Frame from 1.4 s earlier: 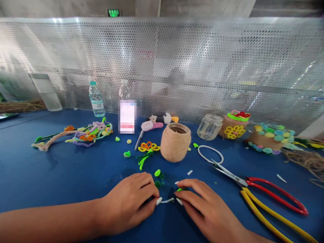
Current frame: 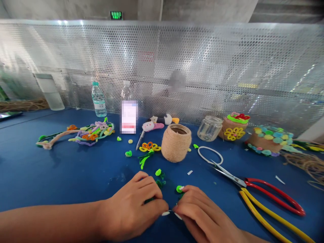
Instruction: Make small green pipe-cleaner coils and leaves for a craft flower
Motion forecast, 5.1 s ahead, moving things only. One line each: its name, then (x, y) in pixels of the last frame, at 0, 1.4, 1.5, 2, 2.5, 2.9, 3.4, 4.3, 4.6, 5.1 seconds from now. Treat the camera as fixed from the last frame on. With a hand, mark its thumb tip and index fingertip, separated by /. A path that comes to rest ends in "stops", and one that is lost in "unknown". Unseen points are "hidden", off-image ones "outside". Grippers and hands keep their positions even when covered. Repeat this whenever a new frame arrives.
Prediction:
dark green pipe-cleaner piece: (144, 157) (144, 157) (144, 157) (144, 157) (145, 158) (146, 154) (172, 195) (183, 211) (184, 210) (180, 214)
small green pipe-cleaner coil: (129, 153) (129, 149) (129, 148) (116, 141) stops
short pale pipe-cleaner piece: (171, 211) hidden hidden (126, 148) stops
left hand: (161, 205)/(166, 210) (132, 151)/(132, 152) (131, 150)/(131, 150) (117, 138)/(119, 139) (141, 159)/(147, 158) (142, 153)/(143, 155) (156, 190)/(164, 193) (172, 209)/(171, 221) (177, 207)/(173, 223) (172, 211)/(173, 222)
right hand: (186, 214)/(176, 217) (192, 198)/(182, 193) (192, 198)/(182, 193) (191, 197)/(182, 195) (192, 199)/(182, 196) (191, 197)/(179, 188) (187, 205)/(178, 202) (184, 219)/(179, 213) (185, 216)/(180, 217) (180, 220)/(179, 217)

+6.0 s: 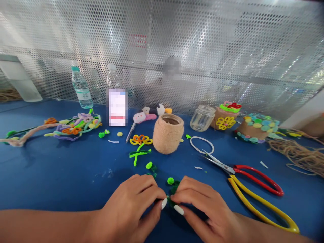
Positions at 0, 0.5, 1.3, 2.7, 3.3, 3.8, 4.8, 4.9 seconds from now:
dark green pipe-cleaner piece: (170, 201) (170, 209) (169, 210) (172, 201) (170, 202) (169, 204) stops
left hand: (160, 200)/(167, 204) (162, 203)/(166, 211) (163, 212)/(159, 218) (163, 210)/(172, 196) (164, 206)/(172, 196) (160, 196)/(167, 202) (163, 209)/(163, 219) (162, 207)/(164, 217)
right hand: (182, 205)/(171, 206) (176, 211)/(174, 218) (172, 212)/(171, 216) (180, 200)/(169, 204) (177, 202)/(172, 206) (178, 207)/(168, 213) (177, 208)/(173, 211) (177, 209)/(170, 208)

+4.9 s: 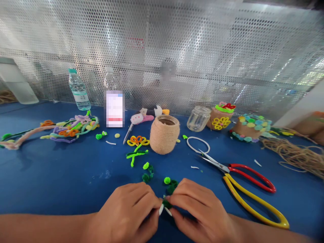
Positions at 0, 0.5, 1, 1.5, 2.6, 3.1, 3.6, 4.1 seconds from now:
dark green pipe-cleaner piece: (166, 203) (166, 201) (166, 202) (166, 203) (166, 202) (167, 203) (169, 201) (164, 191)
left hand: (158, 205)/(160, 215) (157, 202)/(160, 211) (158, 199)/(164, 206) (160, 201)/(164, 209) (159, 208)/(162, 210) (162, 207)/(165, 209) (161, 209)/(162, 213) (155, 188)/(162, 193)
right hand: (173, 207)/(166, 206) (172, 203)/(171, 214) (173, 204)/(168, 208) (171, 204)/(165, 206) (171, 202)/(166, 205) (170, 202)/(169, 211) (173, 199)/(178, 216) (173, 196)/(161, 188)

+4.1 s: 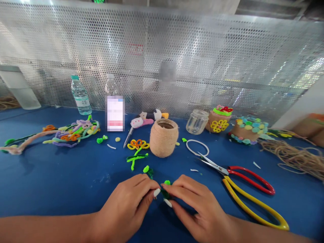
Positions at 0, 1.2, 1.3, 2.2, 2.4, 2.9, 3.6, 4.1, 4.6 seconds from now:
dark green pipe-cleaner piece: (164, 193) (165, 207) (165, 208) (167, 209) (166, 209) (166, 212) (166, 211) (167, 213) (166, 203)
left hand: (155, 191)/(162, 195) (160, 206)/(163, 211) (160, 206)/(163, 212) (160, 209)/(161, 213) (161, 212)/(158, 217) (161, 213)/(158, 220) (164, 215)/(154, 221) (163, 214)/(158, 221) (154, 196)/(163, 206)
right hand: (173, 199)/(161, 190) (167, 211)/(160, 202) (168, 210)/(160, 202) (168, 208)/(164, 209) (170, 211)/(162, 207) (170, 211)/(163, 210) (170, 213)/(163, 209) (170, 214)/(167, 218) (171, 209)/(164, 198)

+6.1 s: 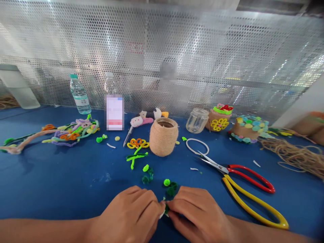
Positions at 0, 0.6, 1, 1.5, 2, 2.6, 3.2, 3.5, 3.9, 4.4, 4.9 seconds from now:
dark green pipe-cleaner piece: (167, 209) (166, 208) (166, 204) (164, 197) (163, 198) (165, 193) (177, 198) (177, 202) (167, 202) (168, 202) (155, 177)
left hand: (160, 212)/(161, 219) (158, 210)/(162, 215) (159, 208)/(166, 207) (160, 198)/(166, 199) (161, 203)/(162, 198) (160, 196)/(162, 203) (173, 229)/(186, 214) unknown
right hand: (171, 209)/(166, 214) (170, 214)/(169, 223) (172, 211)/(168, 220) (168, 200)/(170, 213) (161, 198)/(166, 206) (166, 194)/(169, 208) unknown

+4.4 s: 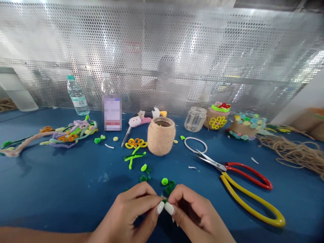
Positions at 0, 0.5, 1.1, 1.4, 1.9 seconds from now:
dark green pipe-cleaner piece: (165, 201) (152, 176) hidden hidden hidden
left hand: (159, 205)/(168, 219) (147, 180)/(156, 179) (148, 180)/(157, 173) (132, 162)/(141, 154) (140, 180)/(151, 166)
right hand: (166, 203)/(171, 215) (177, 178)/(169, 173) (170, 186)/(160, 178) (166, 205)/(153, 195) (165, 205)/(151, 186)

